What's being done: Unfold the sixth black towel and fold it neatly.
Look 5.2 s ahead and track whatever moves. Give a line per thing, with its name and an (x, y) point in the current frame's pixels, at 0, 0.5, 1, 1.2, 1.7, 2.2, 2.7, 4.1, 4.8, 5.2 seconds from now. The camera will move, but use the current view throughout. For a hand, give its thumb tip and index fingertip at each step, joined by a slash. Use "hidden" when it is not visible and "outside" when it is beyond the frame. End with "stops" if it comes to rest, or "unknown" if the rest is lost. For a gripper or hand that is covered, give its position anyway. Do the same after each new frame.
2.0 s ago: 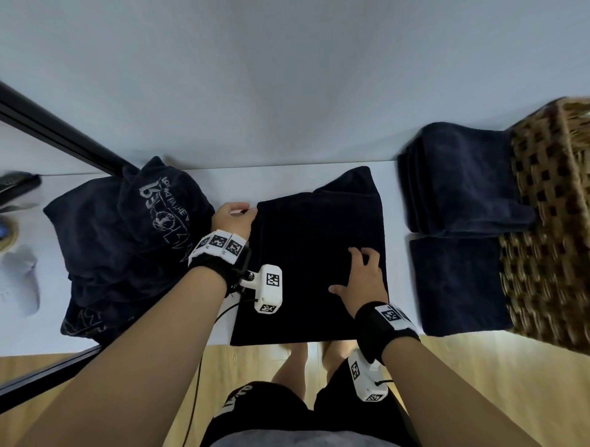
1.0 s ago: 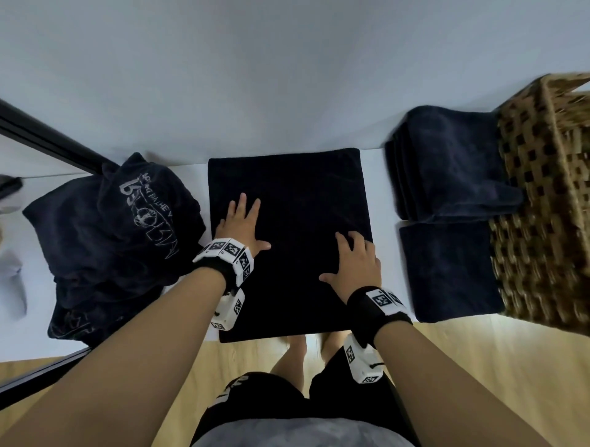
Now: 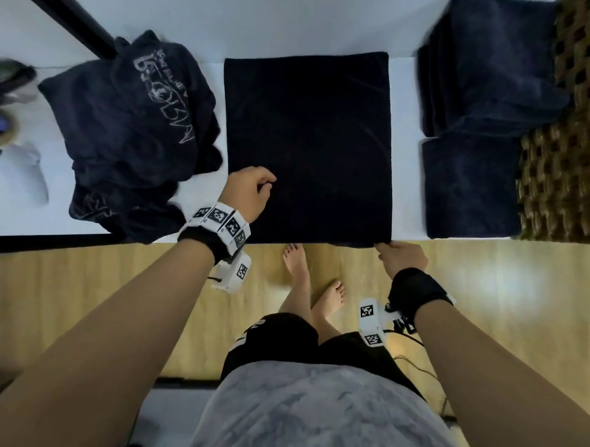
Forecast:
black towel with white logo: (310, 150) (307, 157) (310, 176) (312, 172) (312, 157) (313, 160) (313, 164) (313, 112) (312, 120) (315, 109)
left hand: (267, 184)/(272, 179) (249, 241)/(247, 249) (222, 219)/(218, 235) (218, 168)/(208, 174) (245, 138)/(234, 107) (232, 205)/(232, 195) (259, 249)/(250, 254) (227, 46)/(232, 61) (242, 60)/(241, 69) (238, 61)/(236, 67)
right hand: (378, 240)/(377, 250) (375, 244)/(376, 255) (397, 214)/(405, 233) (416, 170)/(421, 163) (386, 123)/(399, 102) (368, 217)/(371, 213) (370, 251)/(374, 247) (399, 56)/(396, 58) (370, 71)/(374, 68) (379, 60)/(389, 56)

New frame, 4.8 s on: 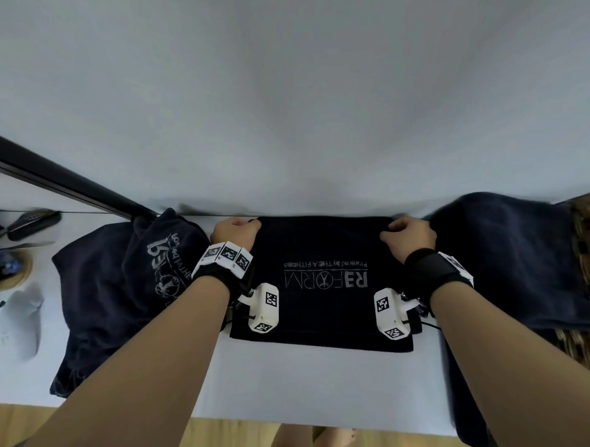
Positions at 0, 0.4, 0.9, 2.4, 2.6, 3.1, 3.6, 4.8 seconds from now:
black towel with white logo: (323, 281) (326, 284) (338, 338) hidden outside (373, 327) (347, 366) (329, 300)
left hand: (256, 223)/(254, 231) (251, 237)/(249, 238) (215, 311)/(204, 289) unknown
right hand: (382, 234)/(386, 229) (391, 236)/(402, 238) (453, 307)/(464, 295) unknown

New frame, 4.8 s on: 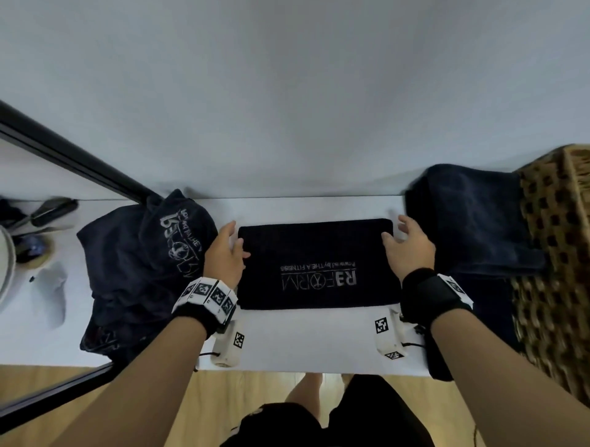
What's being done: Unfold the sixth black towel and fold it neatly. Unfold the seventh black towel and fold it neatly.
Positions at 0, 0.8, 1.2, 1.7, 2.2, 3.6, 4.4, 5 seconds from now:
black towel with white logo: (317, 264) (316, 292) (310, 294) (307, 294) (310, 303) (465, 326) (459, 320) (453, 330)
black towel with white logo: (147, 251) (147, 251) (147, 251) (147, 251) (147, 251) (147, 251) (147, 251) (159, 244)
left hand: (239, 238)/(234, 220) (243, 300)/(239, 285) (262, 296)/(255, 299) (323, 303)/(312, 283) (281, 297)/(272, 293) (475, 327)/(446, 318) (462, 317)/(425, 295) (195, 285)/(187, 285)
right hand: (385, 233)/(396, 218) (371, 308)/(378, 275) (362, 313)/(373, 277) (344, 308)/(344, 278) (329, 301)/(343, 291) (519, 352)/(520, 316) (492, 355)/(491, 316) (294, 305)/(287, 302)

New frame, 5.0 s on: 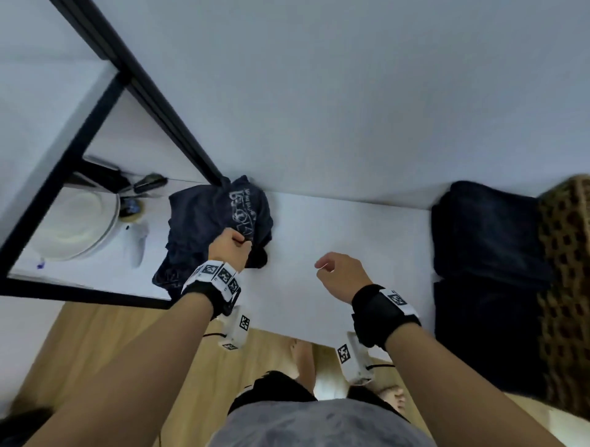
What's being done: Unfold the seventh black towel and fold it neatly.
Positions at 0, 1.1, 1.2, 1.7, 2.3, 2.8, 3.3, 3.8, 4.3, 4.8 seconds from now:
black towel with white logo: (219, 219) (335, 161) (341, 173) (354, 220) (346, 234) (385, 182) (401, 197) (346, 285) (338, 324) (332, 305)
left hand: (247, 243)/(241, 243) (298, 45)/(265, 54) (330, 61)/(306, 75) (331, 201)/(305, 206) (271, 295)/(270, 276) (345, 303)/(324, 268) unknown
right hand: (321, 270)/(315, 268) (397, 113)/(372, 133) (400, 127)/(386, 139) (404, 230)/(375, 227) (355, 262)/(348, 238) unknown

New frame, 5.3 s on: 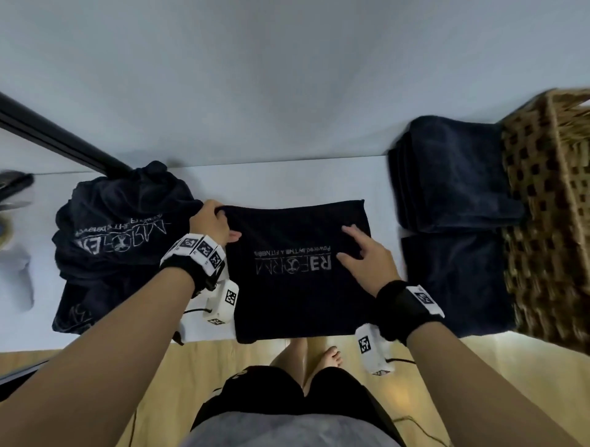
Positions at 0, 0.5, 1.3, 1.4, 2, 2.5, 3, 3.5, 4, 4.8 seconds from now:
black towel with white logo: (297, 272) (300, 270) (295, 248) (292, 246) (297, 245) (295, 256) (293, 269) (297, 286) (296, 261) (297, 259)
left hand: (218, 212)/(225, 211) (272, 271)/(266, 244) (267, 251)/(264, 194) (266, 248)/(263, 192) (264, 270)/(251, 271) (238, 336)/(228, 339) (226, 342)/(220, 350) (208, 302)/(204, 292) (224, 245)/(215, 215) (218, 343)/(215, 336)
right hand: (338, 254)/(344, 224) (328, 287)/(341, 237) (328, 236)/(338, 193) (342, 241)/(346, 210) (365, 317)/(373, 326) (365, 336)/(376, 327) (370, 334)/(372, 332) (400, 292)/(391, 291) (364, 234)/(370, 211) (374, 338)/(376, 338)

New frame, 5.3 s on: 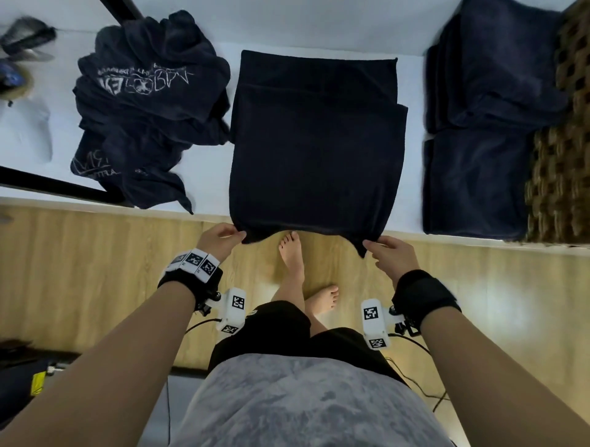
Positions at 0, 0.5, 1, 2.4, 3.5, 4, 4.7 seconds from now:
black towel with white logo: (316, 149) (318, 170) (323, 125) (322, 110) (324, 90) (347, 32) hidden
left hand: (244, 231)/(239, 232) (229, 222)/(222, 227) (224, 179)/(224, 152) (262, 58)/(254, 56) (256, 36)/(244, 41) outside unknown
right hand: (362, 241)/(365, 241) (395, 232)/(395, 229) (416, 178)/(415, 154) (396, 58)/(400, 62) (414, 47)/(411, 52) outside unknown

